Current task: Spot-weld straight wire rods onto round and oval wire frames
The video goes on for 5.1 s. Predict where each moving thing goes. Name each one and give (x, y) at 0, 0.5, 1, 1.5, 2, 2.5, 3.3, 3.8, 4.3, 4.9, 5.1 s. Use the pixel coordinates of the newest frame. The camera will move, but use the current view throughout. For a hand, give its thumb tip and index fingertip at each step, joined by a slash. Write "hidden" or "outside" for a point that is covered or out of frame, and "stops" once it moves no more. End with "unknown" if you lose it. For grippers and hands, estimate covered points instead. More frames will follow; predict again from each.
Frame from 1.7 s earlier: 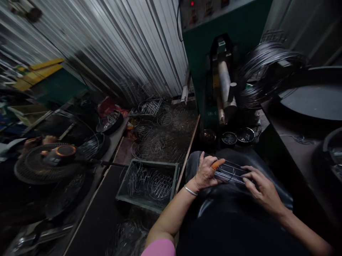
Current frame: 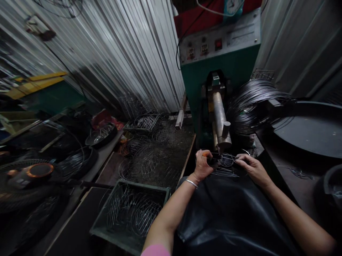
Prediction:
oval wire frame with straight rods: (224, 166) (223, 164) (224, 164) (224, 162) (224, 162) (220, 162) (227, 166) (231, 168) (232, 170) (228, 176) (224, 175)
left hand: (219, 164)/(212, 157) (218, 163)/(209, 159) (217, 164)/(210, 159) (217, 161)/(210, 159) (217, 161)/(210, 158) (217, 174)/(207, 164) (238, 191)/(238, 182) (236, 188)/(224, 172) (240, 194)/(230, 177) (233, 189)/(224, 181) (230, 186)/(219, 178)
right hand: (236, 161)/(239, 164) (235, 160)/(237, 163) (237, 162)/(235, 162) (236, 160)/(234, 161) (234, 158)/(233, 160) (243, 164)/(241, 161) (245, 174)/(243, 174) (244, 174)/(241, 175) (239, 178)/(236, 179) (253, 190)/(249, 186) (249, 185)/(247, 184)

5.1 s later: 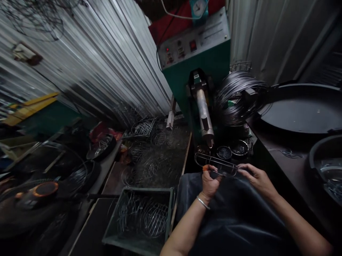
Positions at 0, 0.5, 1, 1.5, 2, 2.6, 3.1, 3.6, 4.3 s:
oval wire frame with straight rods: (216, 165) (214, 160) (213, 153) (214, 153) (210, 154) (211, 155) (210, 156) (209, 158) (210, 155)
left hand: (223, 174)/(213, 169) (222, 169)/(212, 164) (221, 163)/(213, 158) (221, 165)/(210, 157) (209, 154)/(198, 151) (203, 154)/(195, 151) (199, 154)/(193, 153) (198, 155)/(192, 154) (197, 152)/(195, 154)
right hand: (238, 170)/(237, 170) (235, 165)/(236, 167) (235, 158)/(234, 160) (233, 158)/(234, 161) (215, 149)/(219, 154) (230, 158)/(230, 157) (225, 156)/(223, 157) (222, 156)/(224, 160) (219, 151)/(223, 155)

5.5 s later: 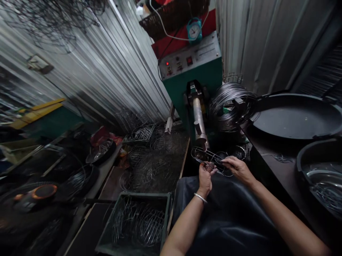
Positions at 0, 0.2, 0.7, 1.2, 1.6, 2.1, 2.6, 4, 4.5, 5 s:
left hand: (212, 163)/(208, 163) (208, 160)/(205, 160) (204, 159)/(203, 159) (196, 157)/(197, 158) (195, 156)/(195, 159) unknown
right hand: (224, 164)/(220, 163) (217, 159)/(215, 159) (218, 159)/(216, 157) (216, 157)/(217, 158) (215, 155)/(216, 157) (216, 157)/(217, 158) (214, 154)/(217, 157) (223, 167)/(220, 166) (212, 157)/(212, 157) (225, 166)/(226, 164)

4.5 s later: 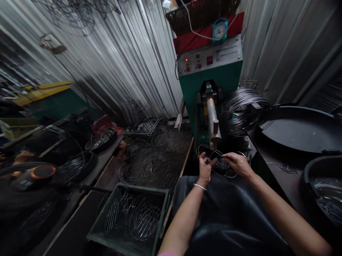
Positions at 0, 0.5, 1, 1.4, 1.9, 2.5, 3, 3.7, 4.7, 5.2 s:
oval wire frame with straight rods: (216, 161) (219, 161) (217, 162) (218, 164) (216, 162) (217, 161) (217, 161) (217, 162) (213, 170) (215, 179)
left hand: (217, 159)/(206, 153) (217, 160)/(208, 154) (206, 158)/(203, 159) (205, 159)/(204, 159) (205, 158)/(203, 157) (205, 155)/(204, 156) (207, 158)/(205, 157) (214, 162)/(209, 160) (209, 176)/(206, 168) (215, 190)/(212, 173)
right hand: (223, 158)/(221, 158) (236, 168)/(236, 167) (230, 150)/(227, 159) (225, 162)/(227, 163) (225, 160)/(226, 162) (223, 154)/(224, 157) (223, 154)/(223, 156) (226, 158)/(223, 153) (222, 165)/(218, 163) (221, 175)/(217, 172)

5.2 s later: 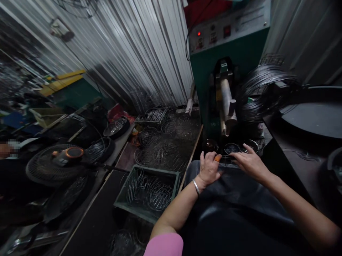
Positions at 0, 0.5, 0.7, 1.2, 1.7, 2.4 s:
oval wire frame with straight rods: (227, 163) (232, 168) (232, 166) (225, 163) (231, 161) (230, 155)
left hand: (227, 172)/(224, 157) (229, 172)/(231, 170) (228, 171)/(232, 167) (207, 139)/(210, 135) (227, 160)/(227, 157) (224, 157)/(223, 155)
right hand: (233, 159)/(229, 156) (238, 166)/(233, 164) (238, 165)/(233, 163) (238, 163)/(233, 160) (238, 160)/(234, 158) (236, 154)/(232, 152)

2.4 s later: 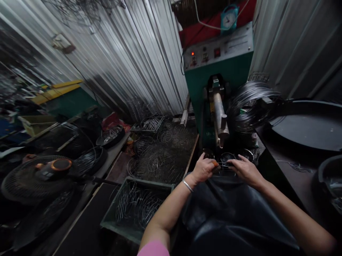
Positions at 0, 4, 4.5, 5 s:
round wire rack with straight rods: hidden (208, 151) (206, 150) (206, 161)
left hand: (219, 169)/(218, 166) (209, 167)/(210, 168) (208, 165)/(208, 167) (200, 172)/(201, 169)
right hand: (230, 166)/(227, 164) outside unknown

